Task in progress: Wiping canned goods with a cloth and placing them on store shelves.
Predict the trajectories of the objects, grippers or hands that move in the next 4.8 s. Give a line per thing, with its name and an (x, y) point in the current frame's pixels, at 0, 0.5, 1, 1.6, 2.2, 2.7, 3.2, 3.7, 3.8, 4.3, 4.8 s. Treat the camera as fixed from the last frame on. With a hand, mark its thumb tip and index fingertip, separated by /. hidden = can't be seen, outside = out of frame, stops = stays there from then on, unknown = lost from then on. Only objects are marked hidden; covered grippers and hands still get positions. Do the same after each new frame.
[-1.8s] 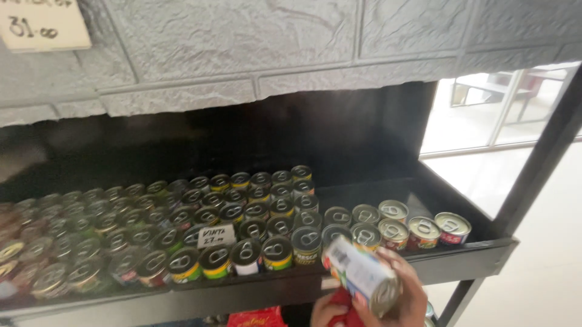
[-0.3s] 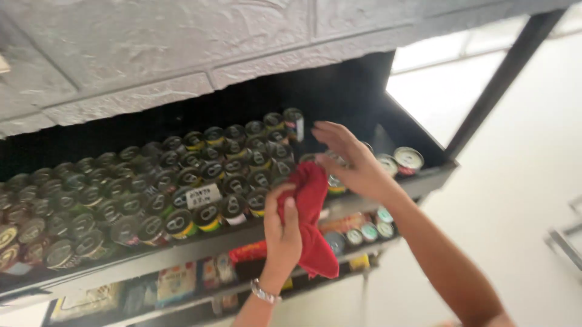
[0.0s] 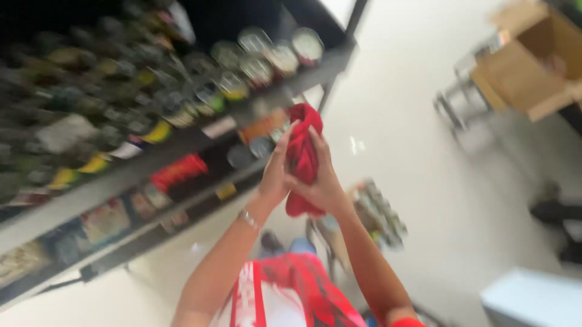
red cloth: (303, 159) (396, 233) (396, 266) (430, 248) (513, 238) (485, 212) (502, 182) (525, 247) (497, 221) (534, 230) (473, 219)
can with yellow and green label: hidden (419, 213) (408, 217) (428, 220) (480, 205) (462, 177) (472, 200) (459, 232) (458, 230) (486, 240) (493, 243)
left hand: (279, 135)/(294, 121) (378, 209)/(376, 203) (405, 229)/(398, 209) (417, 225)/(415, 212) (476, 214)/(465, 196) (462, 181)/(454, 163) (484, 214)/(477, 176) (480, 247)/(481, 225) (486, 242)/(487, 212) (480, 274)/(490, 212) (472, 254)/(494, 218)
right hand: (288, 177)/(313, 128) (403, 230)/(412, 220) (407, 260)/(402, 258) (454, 252)/(439, 241) (513, 252)/(535, 241) (482, 219)/(528, 205) (541, 216)/(520, 177) outside/(524, 233) (572, 255)/(503, 212) (560, 240)/(525, 209) (491, 216)/(474, 197)

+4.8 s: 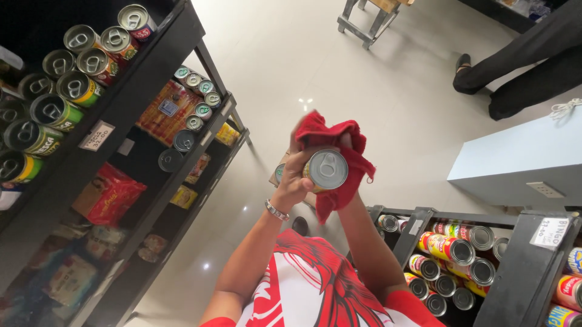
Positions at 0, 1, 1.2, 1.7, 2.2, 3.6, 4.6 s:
red cloth: (336, 154) (293, 143) (255, 145) (156, 148) (122, 180) (51, 165) (152, 127)
can with yellow and green label: (326, 170) (311, 157) (281, 146) (163, 143) (98, 174) outside outside
left hand: (312, 185)/(333, 150) (299, 163)/(301, 151) (255, 144)/(263, 145) (196, 166)/(164, 141) (147, 174)/(117, 163) (20, 163)/outside (138, 119)/(137, 110)
right hand: (346, 147)/(333, 137) (305, 178)/(299, 141) (277, 164)/(276, 128) (167, 159)/(159, 123) (117, 188)/(87, 155) outside (157, 147)/(130, 98)

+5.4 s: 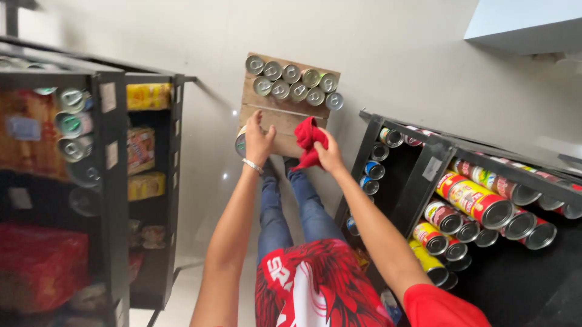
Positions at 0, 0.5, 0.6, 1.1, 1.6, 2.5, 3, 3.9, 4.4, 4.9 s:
red cloth: (309, 143) (310, 156) (308, 154) (285, 132) (347, 212) (379, 263) (420, 248) outside outside (416, 291)
can with blue, white and red label: (263, 86) (258, 86) (258, 87) (272, 140) (264, 149) outside (355, 319) (323, 262) (335, 263) (347, 263)
left hand: (274, 126)/(262, 110) (268, 93)/(249, 74) (267, 92)/(248, 76) (278, 148)/(256, 127) (289, 203)/(247, 161) outside outside outside outside outside
right hand: (315, 141)/(316, 129) (318, 150)/(319, 138) (316, 150)/(318, 135) (309, 129)/(288, 117) (371, 225)/(380, 191) (402, 298)/(361, 247) (401, 288)/(397, 233) outside outside outside/(408, 259)

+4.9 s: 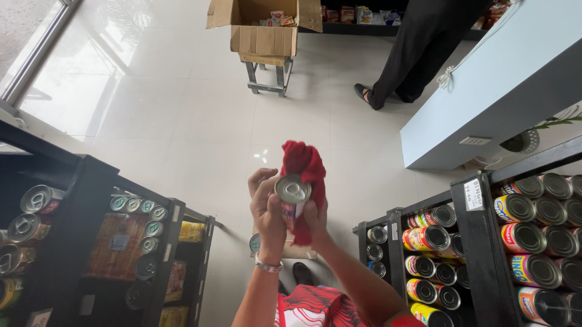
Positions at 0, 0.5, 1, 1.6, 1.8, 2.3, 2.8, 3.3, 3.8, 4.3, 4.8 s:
red cloth: (305, 177) (298, 171) (252, 188) (243, 213) (253, 208) (139, 313) outside outside outside outside (71, 320)
can with blue, white and red label: (292, 197) (306, 210) (250, 217) (213, 212) (196, 239) outside outside outside outside outside outside
left hand: (276, 196)/(287, 183) (325, 226)/(302, 185) (272, 222)/(238, 197) (236, 204)/(213, 195) (211, 229)/(203, 215) outside/(85, 309) outside outside outside outside (50, 321)/(44, 303)
right hand: (311, 207)/(308, 179) (331, 165)/(289, 166) (286, 193)/(269, 184) (233, 196)/(233, 174) (200, 224)/(190, 212) (96, 323)/(78, 289) outside outside outside outside (65, 325)/(40, 292)

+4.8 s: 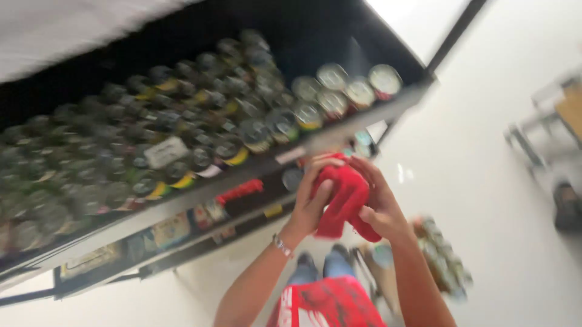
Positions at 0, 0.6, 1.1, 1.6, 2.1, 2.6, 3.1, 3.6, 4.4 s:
red cloth: (343, 200) (451, 298) outside outside outside outside (511, 316) outside outside
green and orange Fresca can: (457, 293) (457, 293) (474, 308) (495, 325) (516, 308) (429, 261) outside outside outside
left hand: (332, 183)/(335, 163) (453, 275)/(456, 274) (472, 302)/(485, 297) (473, 325)/(498, 318) (518, 326)/(546, 315) (434, 264)/(440, 225) outside/(494, 324) outside outside/(480, 323)
right hand: (349, 205)/(350, 158) (458, 295)/(468, 289) (466, 326)/(463, 323) outside outside/(484, 321) outside outside/(515, 323) outside outside/(513, 314)

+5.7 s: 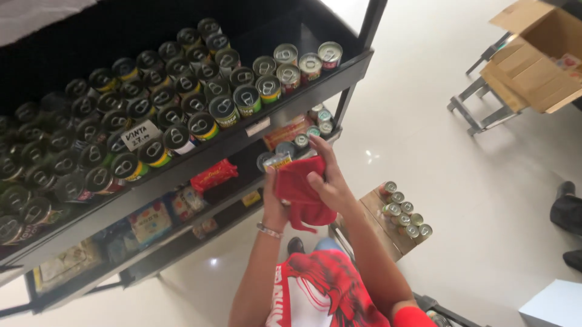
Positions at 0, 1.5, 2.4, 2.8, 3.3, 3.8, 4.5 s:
red cloth: (305, 191) (307, 125) (302, 104) (317, 122) (376, 182) (412, 246) (405, 256)
green and orange Fresca can: (277, 163) (325, 29) (303, 42) (309, 33) hidden hidden hidden
left hand: (265, 171)/(286, 162) (283, 89)/(292, 92) (294, 73)/(294, 70) (314, 91)/(315, 90) (378, 154)/(389, 149) (410, 224)/(413, 230) (413, 230)/(424, 217)
right hand: (303, 177)/(319, 137) (323, 42)/(333, 1) (291, 48)/(304, 28) (350, 94)/(344, 96) (375, 184)/(393, 169) (428, 246)/(435, 246) (418, 254)/(420, 254)

